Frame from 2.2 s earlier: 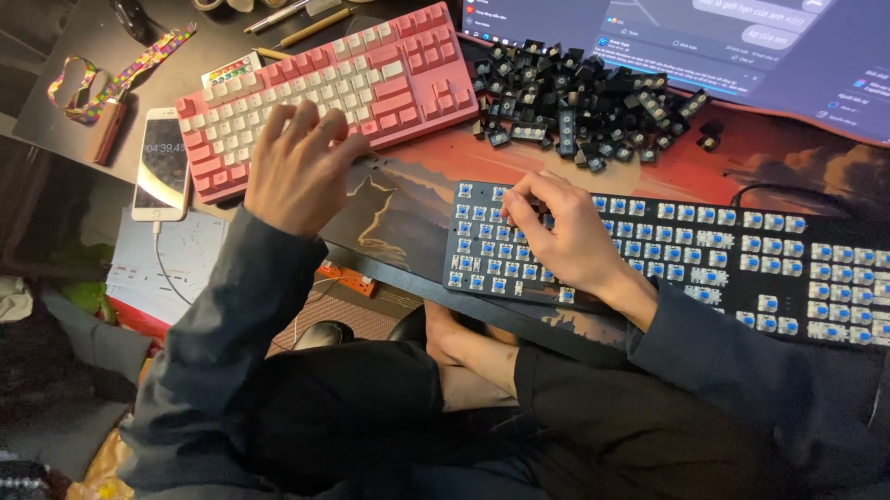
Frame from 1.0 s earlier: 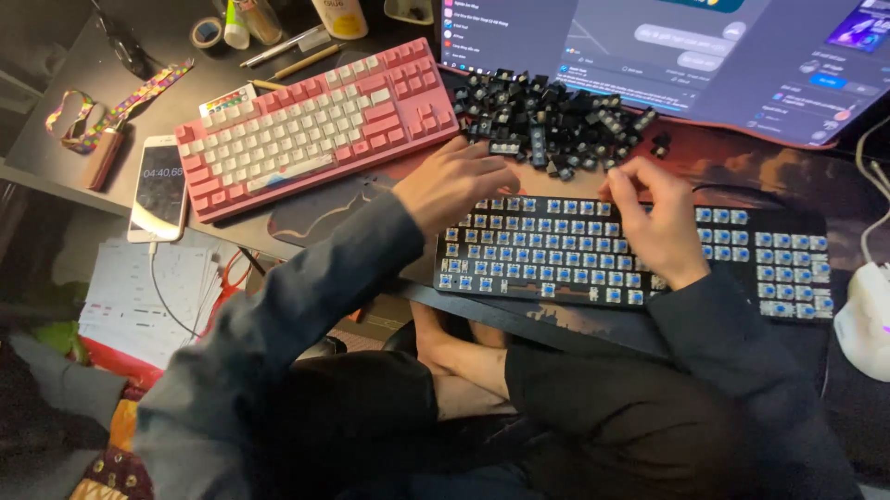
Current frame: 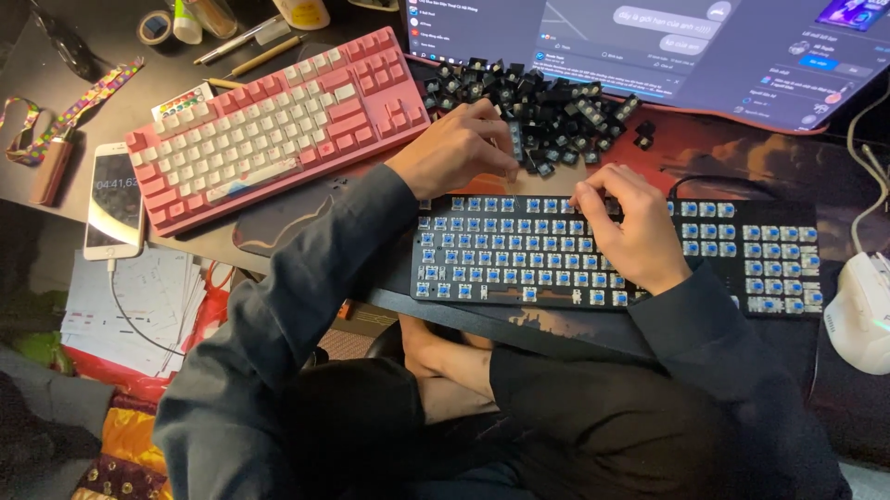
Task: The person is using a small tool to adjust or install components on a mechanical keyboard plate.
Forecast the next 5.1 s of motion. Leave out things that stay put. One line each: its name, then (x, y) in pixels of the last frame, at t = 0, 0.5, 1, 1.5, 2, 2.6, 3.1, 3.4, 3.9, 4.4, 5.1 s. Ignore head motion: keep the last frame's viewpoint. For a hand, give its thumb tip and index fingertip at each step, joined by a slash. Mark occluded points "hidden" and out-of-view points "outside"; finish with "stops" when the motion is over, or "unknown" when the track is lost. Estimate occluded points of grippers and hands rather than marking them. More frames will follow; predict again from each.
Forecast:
thin metal tweezers: (506, 183) (506, 182) (507, 179) (520, 165) hidden hidden hidden hidden (589, 161) (603, 178) (597, 167)
left hand: (518, 171)/(519, 175) (509, 170)/(516, 175) (516, 170)/(520, 179) (509, 148)/(520, 153) (362, 152)/(381, 149) (292, 162)/(305, 152) (355, 163)/(377, 159) (489, 186)/(515, 181) (562, 179)/(578, 181) (597, 174)/(600, 175) (595, 172)/(593, 174)
right hand: (580, 181)/(579, 207) (577, 181)/(577, 209) (576, 181)/(577, 204) (576, 188)/(577, 204) (577, 189)/(577, 203) (578, 188)/(576, 199) (595, 167)/(585, 198) (680, 150)/(665, 167) (688, 156)/(674, 174) (670, 154)/(657, 171) (663, 158)/(653, 177)

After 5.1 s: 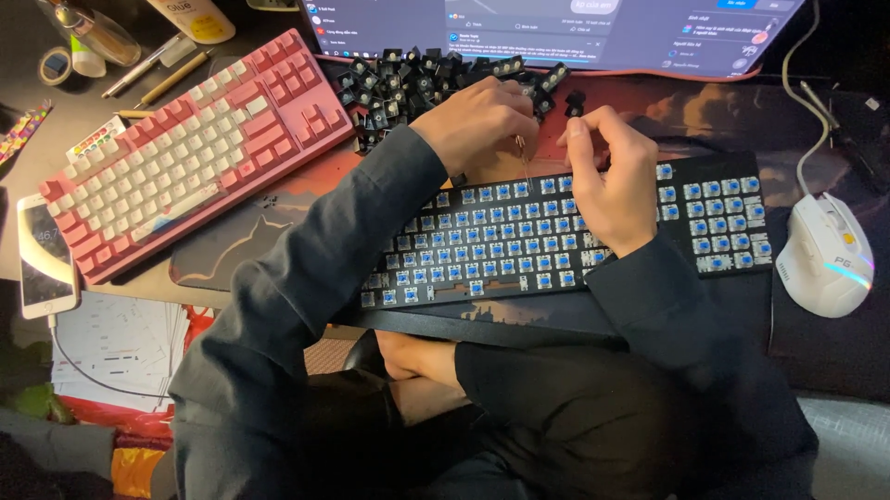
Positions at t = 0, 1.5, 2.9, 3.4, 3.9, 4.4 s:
black mechanical keyboard with exposed blue switches: (560, 229) (560, 229) (560, 230) (547, 229) (529, 233) (521, 241)
left hand: (520, 151)/(517, 152) (210, 180)/(217, 180) (413, 297)/(385, 175) (391, 307)/(363, 176) (384, 308)/(371, 169) (495, 168)/(482, 178)
right hand: (573, 128)/(566, 149) (553, 128)/(550, 146) (531, 150)/(535, 159) (551, 163)/(535, 156) (636, 137)/(624, 133) (629, 137)/(621, 139)

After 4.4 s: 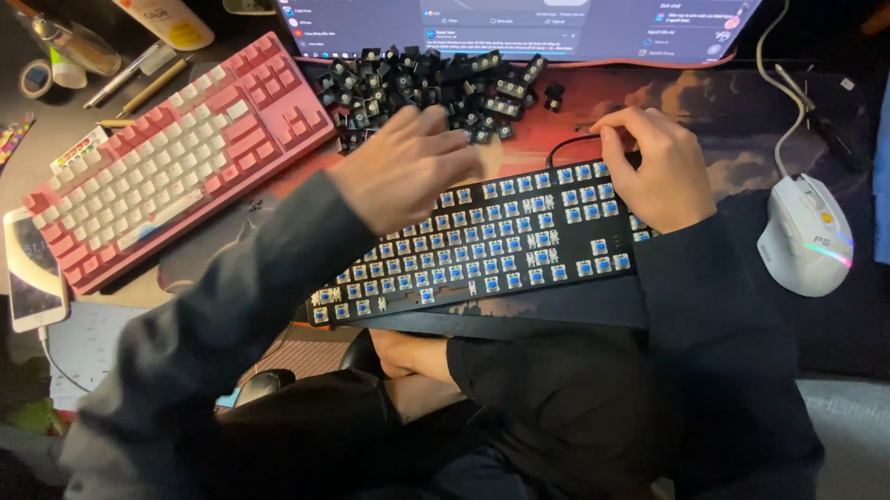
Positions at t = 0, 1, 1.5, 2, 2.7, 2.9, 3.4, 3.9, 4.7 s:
left hand: (474, 166)/(462, 177) (543, 160)/(544, 164) (548, 167)/(550, 165) (548, 154)/(548, 158) (545, 164)/(548, 164) (557, 163)/(551, 164) (464, 133)/(465, 133) (191, 193)/(218, 188) (336, 231)/(354, 212)

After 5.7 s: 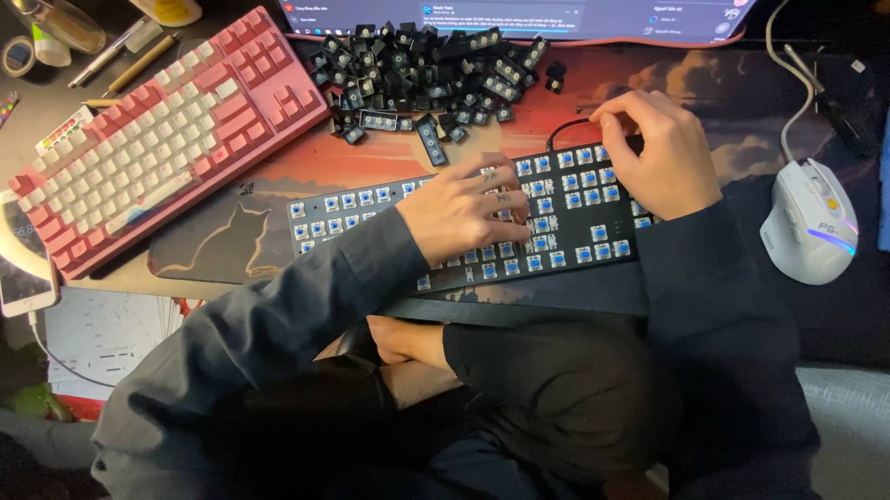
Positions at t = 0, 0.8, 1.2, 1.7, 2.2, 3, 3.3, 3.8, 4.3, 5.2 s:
left hand: (508, 226)/(521, 227) (505, 225)/(520, 228) (507, 225)/(521, 233) (504, 224)/(518, 231) (508, 223)/(521, 225) (504, 228)/(521, 229) (505, 228)/(520, 230) (510, 227)/(522, 225) (444, 191)/(463, 191) (205, 178)/(216, 170)

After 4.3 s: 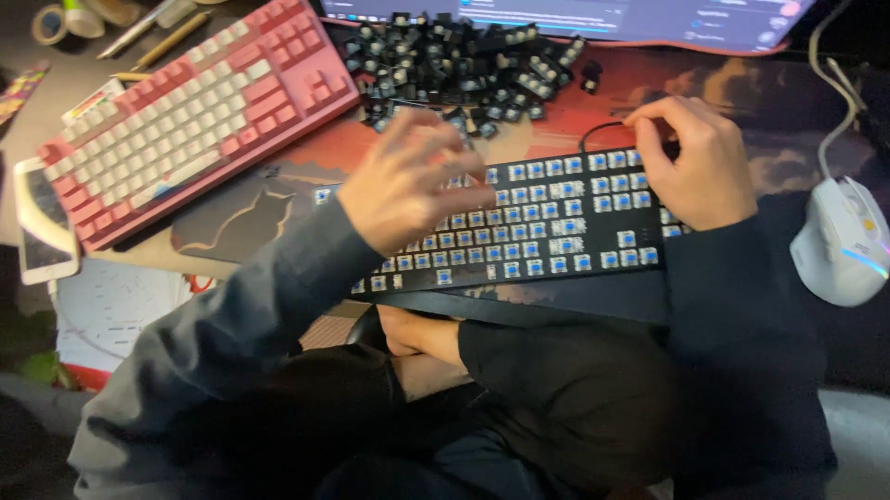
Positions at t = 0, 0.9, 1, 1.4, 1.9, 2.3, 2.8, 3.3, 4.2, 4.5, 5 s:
black mechanical keyboard with exposed blue switches: (533, 218) (533, 218) (533, 218) (533, 218) (533, 218) (526, 218) (517, 223) stops
thin metal tweezers: hidden hidden hidden hidden (526, 278) (725, 146) (683, 143) (667, 152) stops
left hand: (469, 187)/(489, 188) (227, 158)/(239, 151) (224, 158)/(232, 154) (209, 150)/(229, 143) (511, 301)/(515, 272) (491, 306)/(487, 171) (455, 294)/(448, 167) (455, 298)/(435, 179) stops
right hand: (643, 125)/(637, 123) (642, 119)/(632, 119) (641, 119)/(632, 120) (649, 117)/(640, 114) (547, 326)/(520, 247) (733, 167)/(735, 147) (723, 151)/(712, 133) (696, 160)/(691, 146) stops

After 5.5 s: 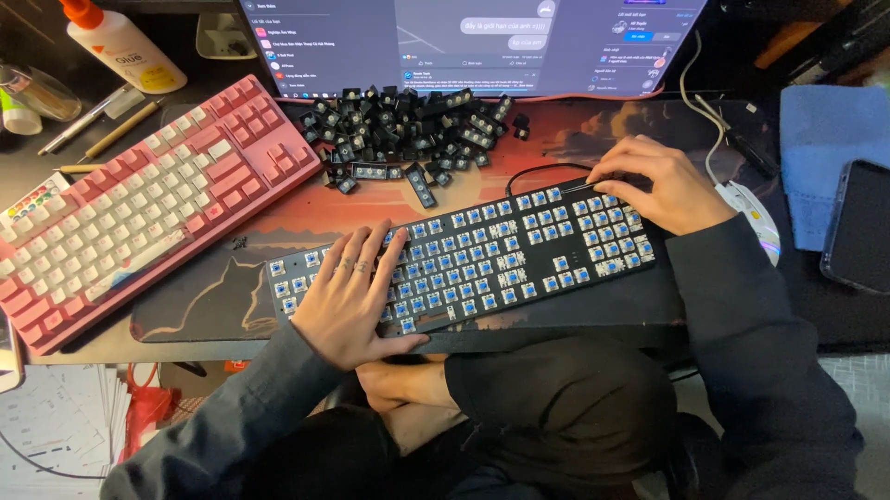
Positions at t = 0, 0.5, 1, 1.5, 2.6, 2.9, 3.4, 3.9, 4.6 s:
thin metal tweezers: (580, 186) (580, 185) (578, 185) (578, 186) (579, 184) (579, 185) (577, 187) (580, 186) (311, 209)
right hand: (605, 187)/(595, 179) (600, 178)/(593, 177) (602, 190)/(595, 181) (601, 187)/(596, 181) (607, 188)/(595, 177) (604, 189)/(595, 182) (601, 190)/(595, 184) (598, 183)/(595, 184) (350, 194)/(326, 189)

